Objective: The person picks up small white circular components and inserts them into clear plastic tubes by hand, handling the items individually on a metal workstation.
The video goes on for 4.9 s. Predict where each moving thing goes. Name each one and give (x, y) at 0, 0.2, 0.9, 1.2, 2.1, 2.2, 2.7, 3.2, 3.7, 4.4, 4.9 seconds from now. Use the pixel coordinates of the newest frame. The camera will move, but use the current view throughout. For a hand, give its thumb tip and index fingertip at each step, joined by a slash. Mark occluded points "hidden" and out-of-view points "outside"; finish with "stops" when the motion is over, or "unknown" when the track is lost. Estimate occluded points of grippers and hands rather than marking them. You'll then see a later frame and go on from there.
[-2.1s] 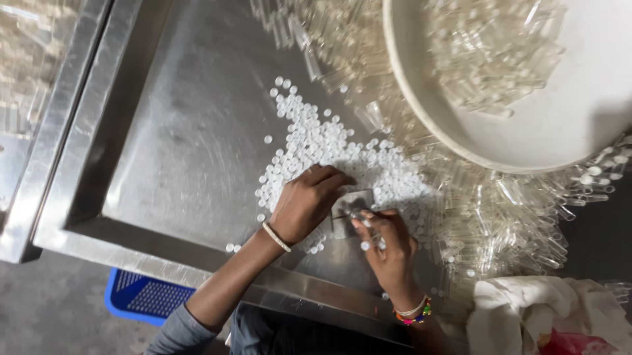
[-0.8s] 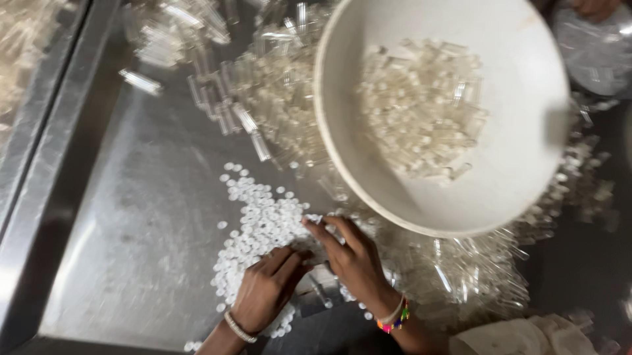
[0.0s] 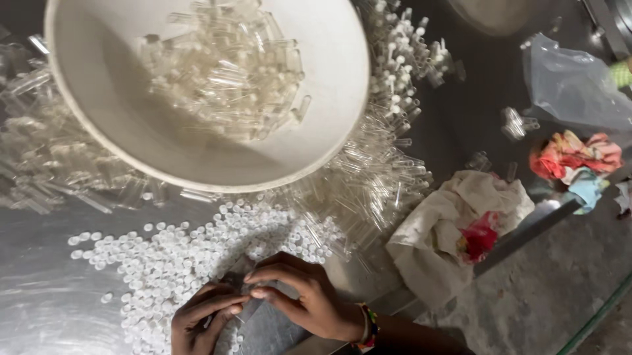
bunch of capped clear tubes: hidden (248, 294) (247, 294) (252, 303) (262, 302) (259, 309) (251, 311) (252, 303) (253, 296) (263, 311) (233, 258)
clear plastic tube: (200, 195) (200, 195) (200, 195) (200, 195) (200, 195) (200, 195) (200, 195) (182, 216) (238, 291) hidden hidden
left hand: (238, 309)/(242, 295) (240, 312)/(236, 286) (197, 288)/(181, 263) (192, 283)/(193, 272) (233, 310)/(227, 299) (233, 310)/(227, 298) (196, 285)/(193, 266) (220, 298)/(218, 286) (246, 320)/(243, 311) (243, 316)/(232, 291) (206, 284)/(202, 258)
right hand: (259, 296)/(249, 280) (259, 301)/(252, 282) (246, 304)/(242, 292) (247, 305)/(243, 294) (254, 317)/(247, 297) (247, 318)/(235, 298) (237, 314)/(240, 303) (214, 215)/(198, 209) (252, 305)/(242, 288) (254, 325)/(255, 306) (245, 290)/(230, 279)

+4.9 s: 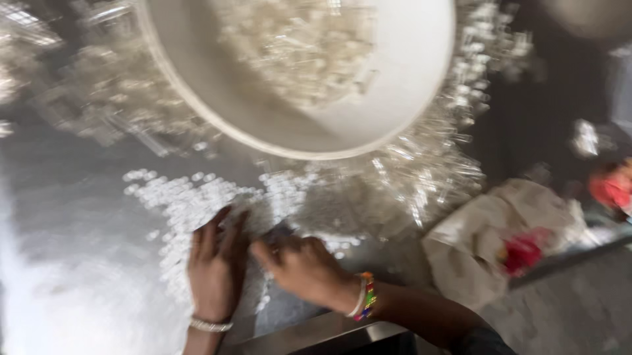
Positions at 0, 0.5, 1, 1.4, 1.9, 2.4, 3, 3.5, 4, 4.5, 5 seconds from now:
bunch of capped clear tubes: (271, 220) (251, 171) (321, 252) (267, 268) (297, 246) (270, 224) (260, 269) (274, 244) (276, 230) (312, 259) (290, 264)
left hand: (241, 241)/(241, 216) (232, 239)/(233, 225) (268, 265)/(259, 253) (240, 251)/(239, 238) (227, 244)/(226, 235) (246, 269)/(244, 250) (234, 256)/(230, 242) (216, 239)/(216, 234) (234, 247)/(233, 235) (265, 268)/(261, 250) (221, 248)/(217, 229)
right hand: (276, 254)/(263, 241) (256, 162)/(242, 148) (293, 245)/(298, 242) (258, 257)/(259, 249) (273, 231)/(281, 231) (259, 222)/(244, 210) (251, 255)/(266, 254) (247, 228)/(252, 226) (261, 231)/(256, 218) (292, 267)/(286, 250) (275, 261)/(277, 248)

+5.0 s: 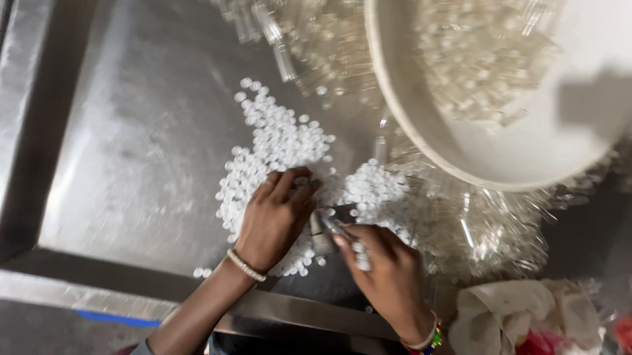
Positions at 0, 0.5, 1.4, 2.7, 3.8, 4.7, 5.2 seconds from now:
bunch of capped clear tubes: (359, 253) (393, 262) (354, 253) (341, 247) (391, 193) (354, 251) (401, 242)
left hand: (309, 203)/(316, 184) (339, 237)/(349, 223) (322, 216)/(323, 206) (305, 196)/(311, 179) (326, 231)/(330, 223) (312, 212)/(315, 193) (307, 203)/(318, 191)
right hand: (346, 243)/(353, 232) (371, 252)/(380, 241) (333, 241)/(342, 230) (332, 237)/(344, 232) (394, 194)/(388, 171) (331, 238)/(339, 230) (367, 215)/(382, 214)

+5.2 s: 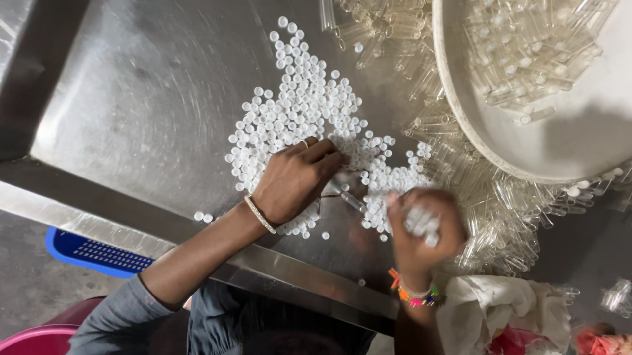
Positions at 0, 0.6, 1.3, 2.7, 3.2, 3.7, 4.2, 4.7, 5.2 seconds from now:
bunch of capped clear tubes: (423, 224) (422, 253) (367, 229) (375, 231) (377, 225) (410, 184) (395, 243) (360, 228) (433, 235)
left hand: (331, 169)/(344, 159) (356, 217)/(356, 200) (332, 192)/(348, 181) (337, 196)/(353, 178) (328, 173)/(338, 165) (351, 194)/(356, 188) (353, 210)/(363, 186) (341, 197)/(356, 179) (349, 184)/(350, 175)
right hand: (391, 192)/(409, 193) (385, 220)/(398, 216) (343, 203)/(355, 203) (350, 206)/(361, 206) (352, 210)/(368, 204) (398, 177)/(408, 167) (381, 233)/(384, 215) (350, 205)/(362, 204) (414, 225)/(427, 225)

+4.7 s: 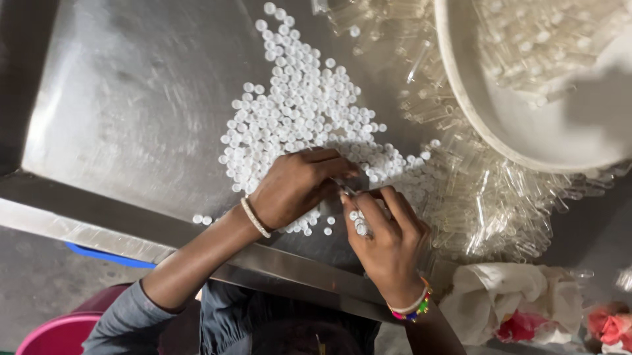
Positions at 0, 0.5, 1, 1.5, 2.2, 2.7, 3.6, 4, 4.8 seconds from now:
bunch of capped clear tubes: (359, 223) (438, 225) hidden hidden hidden hidden hidden hidden hidden
left hand: (339, 190)/(355, 171) (347, 176)/(348, 167) (347, 166)/(343, 158) (339, 163)/(342, 153) (328, 161)/(334, 139) (327, 159)/(332, 148) (354, 205)/(361, 179) (322, 150)/(337, 133) (353, 201)/(360, 185)
right hand: (348, 199)/(361, 197) (417, 215)/(431, 215) (563, 124)/outside (317, 168)/(333, 134) outside (352, 73)/(352, 49) (372, 211)/(390, 209) (348, 201)/(359, 195) (379, 150)/(379, 121)

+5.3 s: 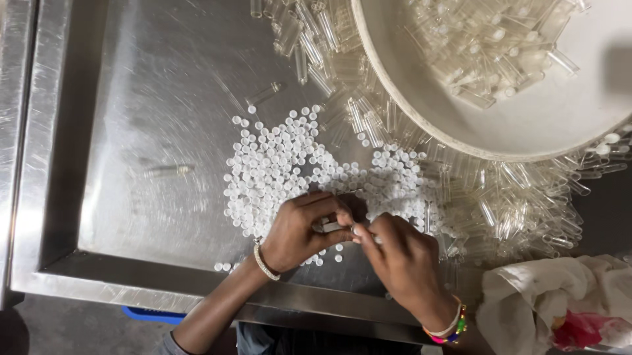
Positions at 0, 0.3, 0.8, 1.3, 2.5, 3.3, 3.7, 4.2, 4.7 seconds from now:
bunch of capped clear tubes: (373, 238) (351, 239) (309, 243) (259, 247) (414, 213) (356, 238) (356, 242) (381, 252) (409, 263)
clear plastic tube: (168, 172) (168, 172) (202, 272) hidden hidden hidden hidden hidden hidden
left hand: (355, 239)/(345, 220) (315, 201)/(326, 180) (332, 195)/(331, 173) (345, 234)/(350, 216) (307, 198)/(313, 184) (337, 218)/(342, 202) (321, 202)/(329, 185) (335, 204)/(339, 193) (341, 243)/(345, 229)
right hand: (361, 231)/(377, 237) (336, 224)/(350, 228) (246, 265)/(237, 256) (238, 249)/(239, 232) (410, 205)/(416, 192) (344, 229)/(356, 224) (335, 223)/(352, 230) (368, 161)/(341, 139) (385, 232)/(390, 237)

